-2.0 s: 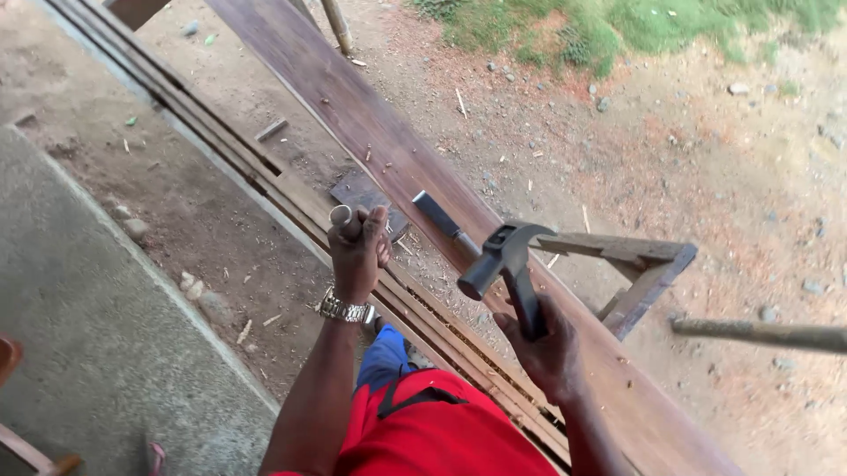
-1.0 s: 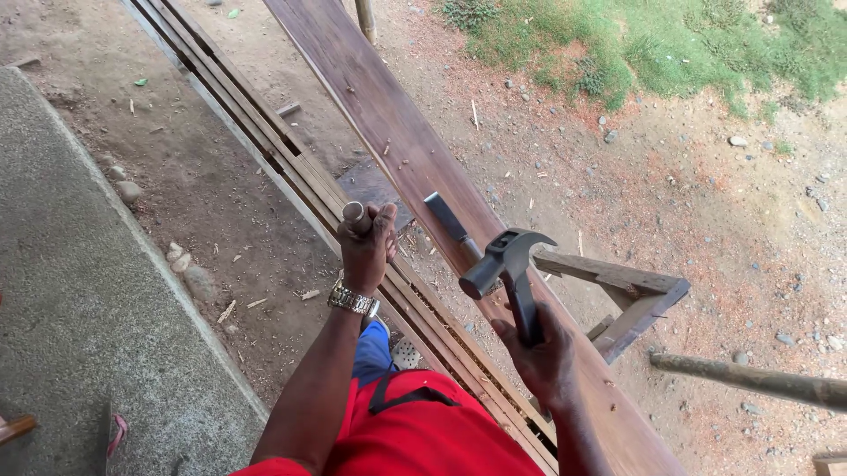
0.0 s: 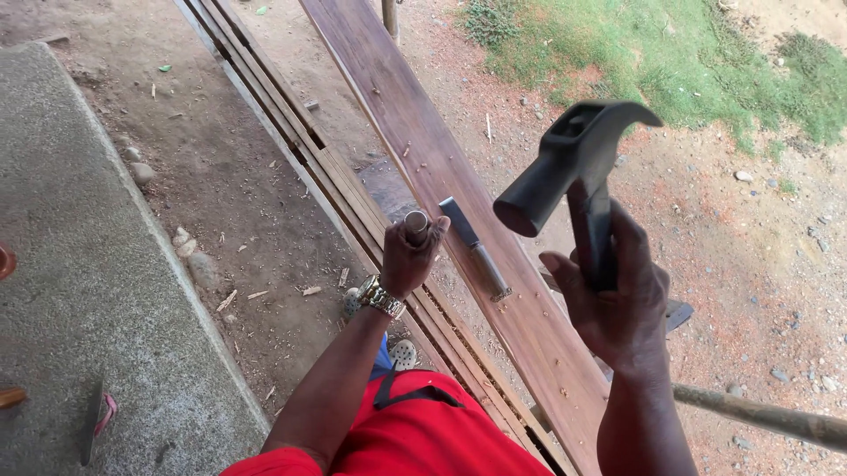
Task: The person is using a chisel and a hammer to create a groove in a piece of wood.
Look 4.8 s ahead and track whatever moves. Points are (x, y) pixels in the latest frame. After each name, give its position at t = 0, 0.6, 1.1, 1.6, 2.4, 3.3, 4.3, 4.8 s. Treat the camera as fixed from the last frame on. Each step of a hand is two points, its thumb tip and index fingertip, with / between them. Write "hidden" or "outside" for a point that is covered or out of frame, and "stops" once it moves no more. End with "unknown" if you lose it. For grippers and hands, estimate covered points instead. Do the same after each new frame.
black claw hammer: (589, 212) (490, 257) (502, 231) (561, 188) (513, 197) (512, 208) (487, 259) (513, 309)
narrow chisel with metal-ringed handle: (414, 234) (410, 251) (419, 238) (410, 230) (404, 243) (408, 247) (399, 256) (407, 251)
left hand: (447, 220)/(432, 240) (442, 238)/(437, 236) (444, 232)/(435, 236) (440, 222)/(430, 233) (437, 223)/(429, 242) (442, 237)/(434, 248) (426, 253)/(426, 252) (442, 239)/(434, 254)
right hand: (547, 258)/(601, 205) (518, 282)/(499, 225) (520, 249)/(556, 214) (545, 237)/(564, 171) (538, 235)/(525, 172) (546, 242)/(556, 159) (517, 280)/(509, 224) (497, 343)/(517, 350)

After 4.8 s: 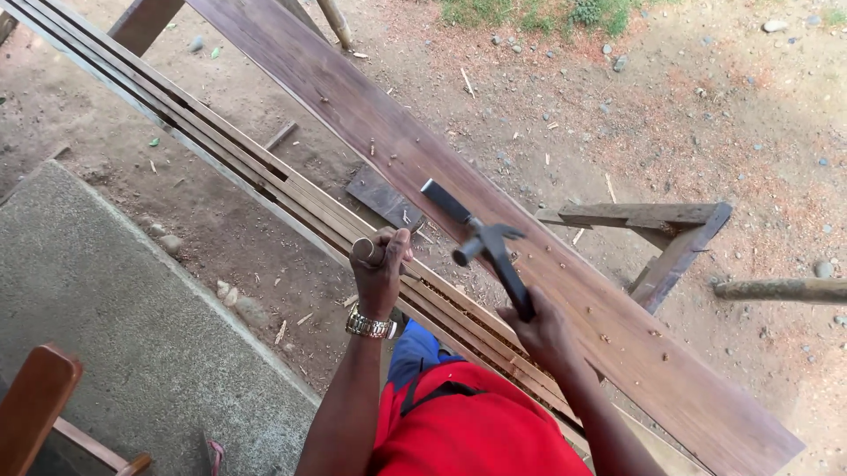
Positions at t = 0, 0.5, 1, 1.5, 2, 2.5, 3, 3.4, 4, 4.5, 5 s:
black claw hammer: (507, 274) (531, 306) (534, 305) (536, 307) (533, 298) (529, 306) (514, 309) (537, 304) (512, 327) (538, 264) (485, 203)
narrow chisel with metal-ringed handle: (375, 257) (397, 266) (430, 268) (362, 260) (350, 265) (360, 257) (371, 249) (367, 258) (372, 243) (364, 234) (382, 229)
left hand: (404, 234)/(403, 250) (425, 244)/(424, 256) (458, 255)/(447, 271) (325, 214)/(341, 238) (360, 243)/(355, 256) (358, 232)/(356, 243) (389, 229)/(391, 236) (382, 235)/(381, 245) (385, 222)/(387, 232) (383, 213)/(386, 229) (398, 212)/(403, 229)
right hand: (500, 312)/(522, 312) (517, 336)/(533, 338) (519, 334)/(533, 333) (522, 335)/(536, 333) (520, 319)/(536, 322) (515, 328)/(533, 335) (510, 331)/(525, 320) (534, 328)/(552, 314) (528, 364)/(524, 324) (533, 308)/(546, 266) (490, 257)/(497, 195)

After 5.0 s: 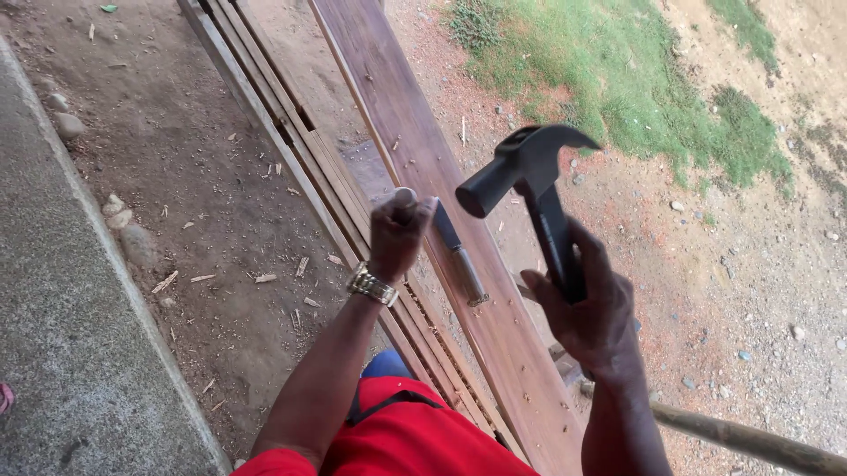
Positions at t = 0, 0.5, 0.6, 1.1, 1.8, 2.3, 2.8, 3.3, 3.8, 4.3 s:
black claw hammer: (549, 227) (496, 235) (494, 242) (743, 258) (623, 238) (502, 271) (751, 314) (510, 270) (526, 275) (548, 287)
narrow chisel with metal-ringed handle: (404, 209) (441, 237) (439, 237) (442, 235) (442, 239) (434, 253) (446, 252) (437, 253) (443, 255) (467, 346)
left hand: (429, 201)/(423, 220) (466, 227)/(455, 235) (465, 233)/(456, 234) (468, 228)/(455, 239) (469, 232)/(452, 243) (467, 255)/(461, 243) (477, 246)/(460, 255) (469, 265)/(459, 254) (472, 255)/(454, 257) (492, 341)/(484, 344)
right hand: (527, 279)/(566, 226) (522, 274)/(539, 227) (514, 291)/(513, 237) (640, 240)/(752, 182) (576, 272)/(624, 225) (520, 306)/(518, 257) (693, 274)/(832, 279) (523, 307)/(528, 258) (523, 302)/(542, 262) (533, 316)/(561, 277)

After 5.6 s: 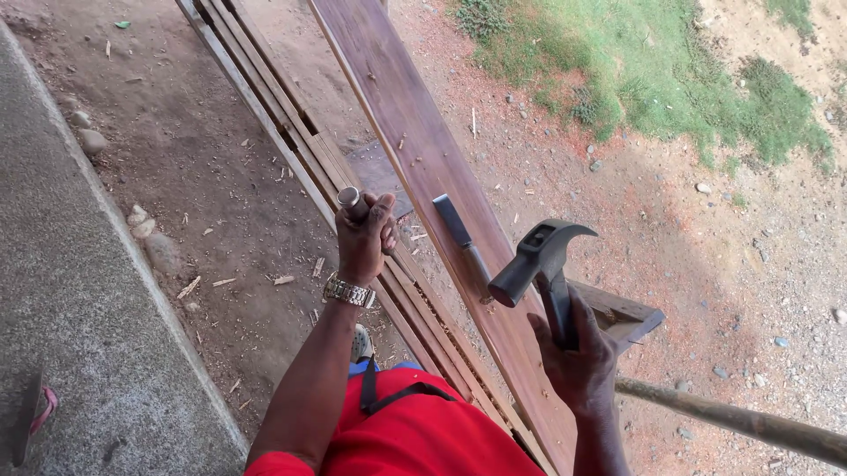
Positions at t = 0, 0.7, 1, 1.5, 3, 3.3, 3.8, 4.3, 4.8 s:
black claw hammer: (555, 294) (534, 266) (653, 249) (482, 255) (717, 268) (481, 260) (702, 236) (513, 255) (476, 266)
narrow chisel with metal-ringed handle: (360, 214) (428, 230) (427, 230) (417, 245) (424, 242) (415, 251) (421, 244) (417, 245) (409, 252)
left hand: (389, 199)/(378, 207) (458, 230)/(448, 238) (457, 227)/(446, 240) (454, 240)/(449, 231) (453, 234)/(440, 241) (448, 245)/(443, 231) (450, 234)/(435, 245) (445, 243)/(432, 250) (444, 248)/(436, 242)
right hand: (533, 320)/(565, 284) (515, 315)/(550, 262) (580, 281)/(644, 220) (503, 299)/(500, 245) (624, 253)/(736, 240) (511, 293)/(496, 243) (571, 268)/(604, 263) (522, 291)/(536, 238) (491, 308)/(495, 256)

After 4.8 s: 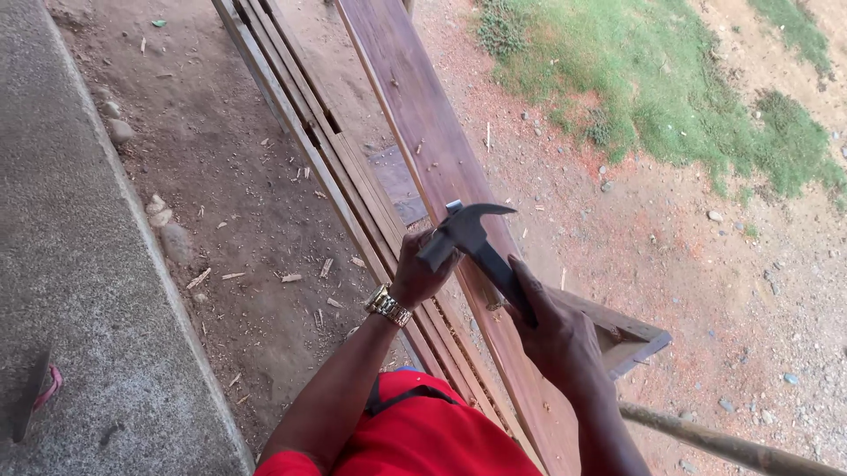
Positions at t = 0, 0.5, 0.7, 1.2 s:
black claw hammer: (495, 267) (621, 292) (634, 303) (612, 298)
narrow chisel with metal-ringed handle: (429, 251) (489, 333) (416, 228) (383, 211)
left hand: (463, 250)/(455, 243) (519, 357)/(514, 351) (450, 209)/(437, 230) (403, 191)/(398, 206)
right hand: (507, 309)/(514, 258) (586, 312)/(621, 299) (591, 314)/(619, 324) (573, 315)/(603, 315)

